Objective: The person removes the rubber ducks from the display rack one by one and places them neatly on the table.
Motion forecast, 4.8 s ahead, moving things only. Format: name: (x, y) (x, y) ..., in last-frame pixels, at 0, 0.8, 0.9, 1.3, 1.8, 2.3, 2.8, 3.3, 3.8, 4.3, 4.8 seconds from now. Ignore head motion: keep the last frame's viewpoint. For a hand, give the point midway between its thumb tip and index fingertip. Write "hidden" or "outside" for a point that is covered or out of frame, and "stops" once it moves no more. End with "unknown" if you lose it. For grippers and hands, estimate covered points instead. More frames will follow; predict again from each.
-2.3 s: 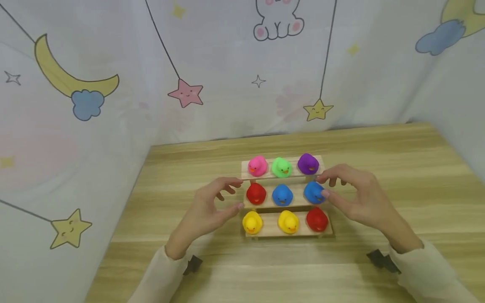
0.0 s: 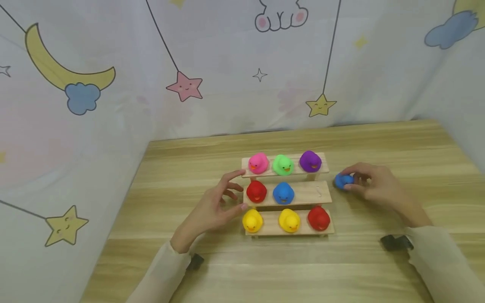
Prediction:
purple rubber duck: (310, 162) (310, 162) (310, 162) (310, 162) (310, 162) (310, 161) (316, 162) (338, 165) (352, 167) (362, 173) (362, 180)
right hand: (337, 180) (333, 179) (333, 179) (335, 171) (316, 158) (304, 160) (310, 162) (333, 168) (346, 168) (351, 172) (353, 180)

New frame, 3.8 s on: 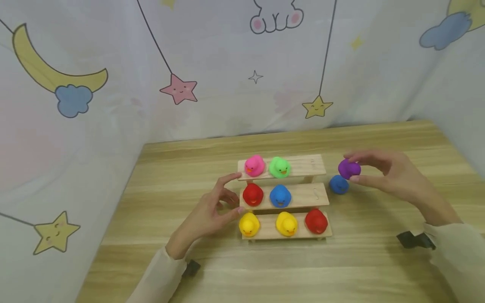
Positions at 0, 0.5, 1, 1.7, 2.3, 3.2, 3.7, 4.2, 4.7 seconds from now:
purple rubber duck: (349, 169) (359, 175) (359, 182) (358, 184) stops
right hand: (343, 170) (348, 174) (350, 182) (349, 182) (342, 168) (319, 163) (297, 164) (283, 164) (273, 165)

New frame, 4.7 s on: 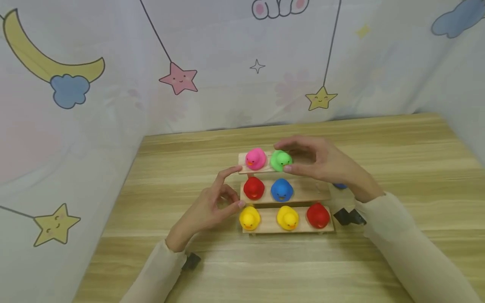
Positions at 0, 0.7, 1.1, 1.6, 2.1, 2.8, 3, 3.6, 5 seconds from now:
green rubber duck: (281, 160) (282, 161) (287, 160) (308, 159) (330, 158) (350, 162) (357, 163) (374, 162) (381, 177)
right hand: (275, 159) (276, 160) (283, 160) (305, 162) (328, 162) (347, 165) (353, 165) (371, 163) (374, 175)

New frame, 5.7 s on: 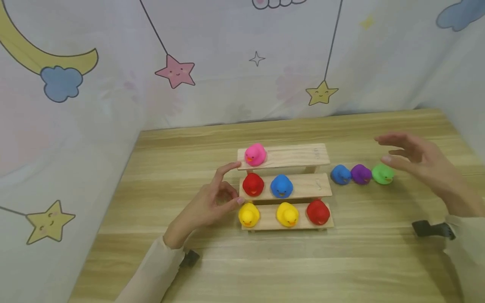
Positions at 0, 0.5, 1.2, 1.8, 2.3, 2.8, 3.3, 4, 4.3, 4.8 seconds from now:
pink rubber duck: (255, 155) (255, 155) (255, 155) (255, 155) (256, 154) (259, 154) (271, 154) (309, 144) (332, 142) (350, 154)
right hand: (375, 149) (347, 136) (277, 143) (255, 148) (246, 157) (250, 158) (262, 156) (301, 140) (324, 138) (344, 152)

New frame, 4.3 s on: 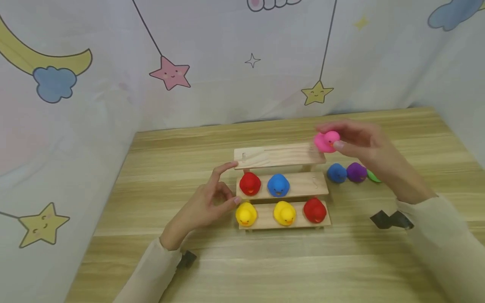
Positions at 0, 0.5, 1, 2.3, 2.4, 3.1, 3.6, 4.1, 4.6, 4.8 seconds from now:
pink rubber duck: (327, 141) (344, 153) (352, 176) (342, 193) (342, 193) (335, 189) stops
right hand: (320, 138) (339, 151) (348, 177) (338, 193) (338, 192) (316, 182) (291, 185) (278, 184) (272, 187) (273, 185)

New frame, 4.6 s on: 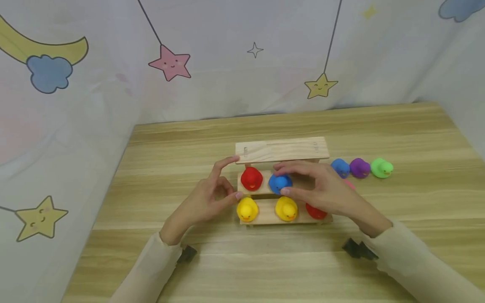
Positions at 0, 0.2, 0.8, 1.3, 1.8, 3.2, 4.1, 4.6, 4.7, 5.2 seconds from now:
blue rubber duck: (280, 183) (281, 182) (308, 178) (338, 179) (358, 179) (370, 190) (367, 189) stops
right hand: (274, 183) (275, 181) (308, 181) (336, 182) (354, 180) (365, 187) (363, 187) (363, 186) (364, 186) (366, 180)

